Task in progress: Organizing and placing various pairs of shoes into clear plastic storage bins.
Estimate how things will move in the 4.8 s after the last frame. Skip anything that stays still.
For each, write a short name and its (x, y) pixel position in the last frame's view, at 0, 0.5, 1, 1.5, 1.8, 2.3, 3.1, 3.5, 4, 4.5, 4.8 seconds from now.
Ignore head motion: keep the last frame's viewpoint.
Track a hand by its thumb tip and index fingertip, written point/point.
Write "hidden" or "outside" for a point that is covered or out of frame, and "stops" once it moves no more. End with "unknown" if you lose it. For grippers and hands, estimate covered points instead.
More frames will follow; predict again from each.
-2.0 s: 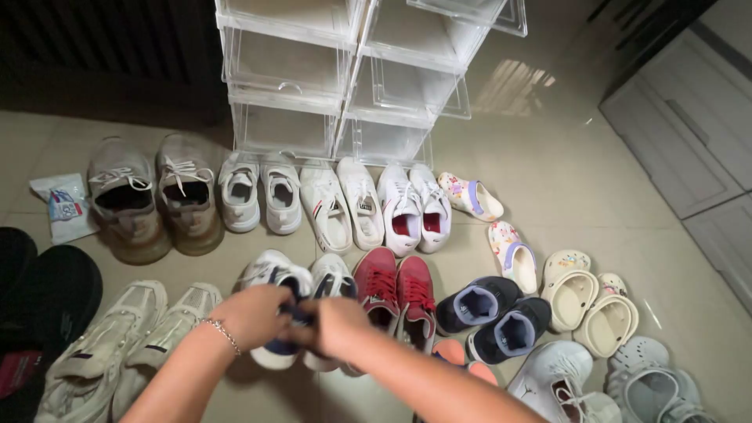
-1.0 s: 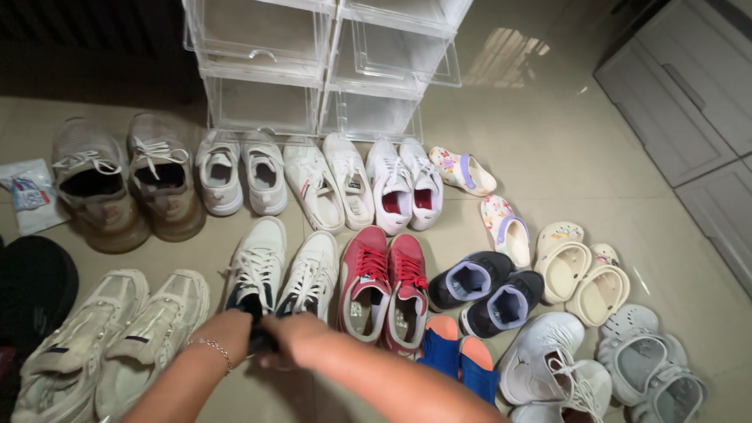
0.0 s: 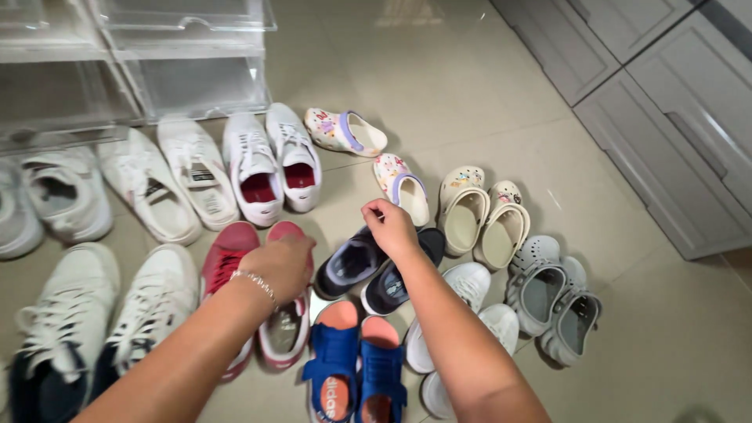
patterned white clog with purple strap (left shoe): (345, 133) (345, 133) (345, 133) (345, 133) (354, 138) (340, 127) (350, 180) (349, 186) (353, 168) (334, 118) outside
patterned white clog with purple strap (right shoe): (402, 188) (402, 188) (402, 188) (402, 188) (402, 188) (402, 188) (402, 188) (385, 183) (397, 172) (394, 138) (388, 48)
left hand: (304, 267)/(311, 244) (330, 244)/(332, 210) (308, 229)/(320, 200) (322, 231)/(318, 203) (321, 230)/(318, 204) (305, 220)/(304, 213) (301, 221)/(301, 215) (304, 221)/(299, 217) (304, 216)/(299, 200) (306, 183)/(295, 153) (280, 90)/(269, 86)
right hand: (364, 210)/(366, 209) (384, 215)/(385, 206) (399, 194)/(402, 190) (372, 168)/(375, 141) (365, 167)/(371, 150) (361, 137)/(363, 132) (367, 181)/(371, 180) (357, 188)/(383, 179) (372, 173)/(390, 176) (359, 137)/(382, 147) (343, 49)/(370, 74)

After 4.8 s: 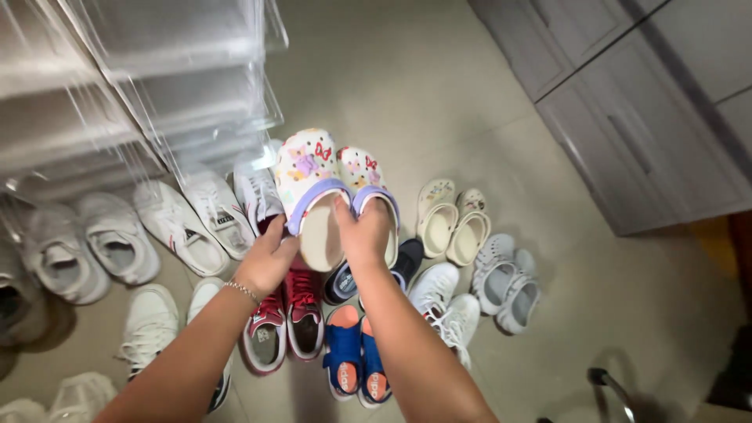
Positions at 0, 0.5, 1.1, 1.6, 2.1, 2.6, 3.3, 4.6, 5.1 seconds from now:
patterned white clog with purple strap (left shoe): (313, 200) (303, 51) hidden hidden hidden hidden hidden hidden hidden
patterned white clog with purple strap (right shoe): (369, 202) outside hidden hidden hidden hidden hidden hidden hidden
left hand: (297, 237)/(284, 215) (277, 146)/(288, 134) outside unknown
right hand: (337, 200)/(357, 205) (353, 74)/(384, 95) unknown

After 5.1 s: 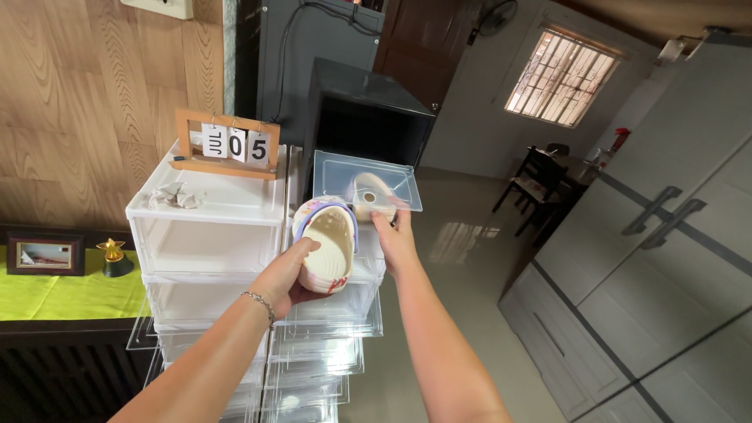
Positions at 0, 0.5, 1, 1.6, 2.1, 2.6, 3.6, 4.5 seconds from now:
patterned white clog with purple strap (left shoe): (324, 243) (330, 240) (336, 236) (335, 221) (334, 210) (337, 200) (325, 201) (323, 203)
left hand: (317, 242)/(330, 253) (322, 235)/(331, 250) (328, 227)/(332, 244) (326, 210)/(327, 229) (345, 238)/(311, 208) (345, 219)/(322, 208) (329, 212)/(327, 200) (322, 201)/(322, 211)
right hand: (374, 213)/(388, 196) (372, 214)/(395, 203) (375, 214)/(381, 208) (370, 223)/(371, 211) (370, 224)/(372, 213) (370, 224)/(373, 212) (369, 226)/(365, 218) (361, 228)/(366, 224)

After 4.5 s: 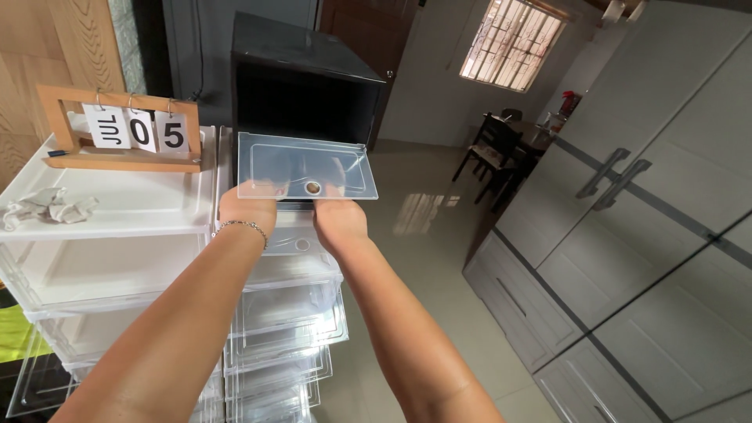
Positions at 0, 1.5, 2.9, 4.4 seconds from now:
clear plastic bin door with finger hole: (294, 241) (294, 241) (290, 240) (289, 179)
clear plastic bin door with finger hole: (305, 167) (305, 167) (305, 167) (313, 135)
left hand: (267, 183)/(267, 195) (261, 193)/(260, 198) (276, 221)/(275, 204) (257, 171)/(261, 155)
right hand: (316, 212)/(322, 207) (321, 217)/(320, 200) (299, 245)/(313, 210) (330, 165)/(341, 161)

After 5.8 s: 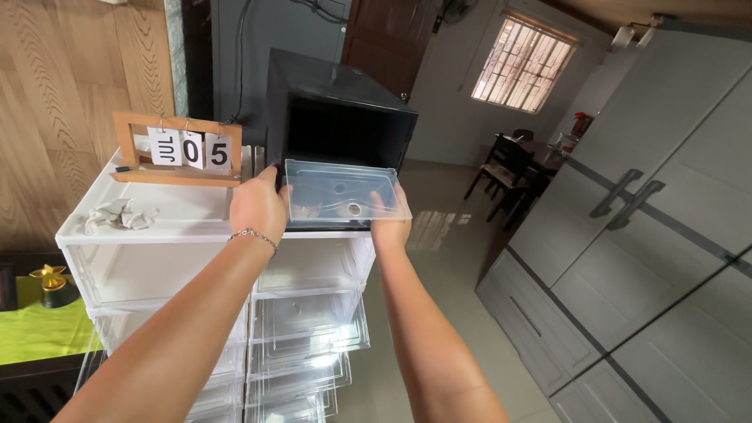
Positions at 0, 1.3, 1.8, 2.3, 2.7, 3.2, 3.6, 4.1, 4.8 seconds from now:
clear plastic bin door with finger hole: (345, 192) (357, 163) stops
left hand: (287, 188)/(274, 170) (372, 364)/(343, 313) outside/(383, 384) outside outside outside outside outside outside
right hand: (372, 192)/(391, 176) (379, 346)/(399, 314) outside/(440, 419) outside outside outside outside outside outside

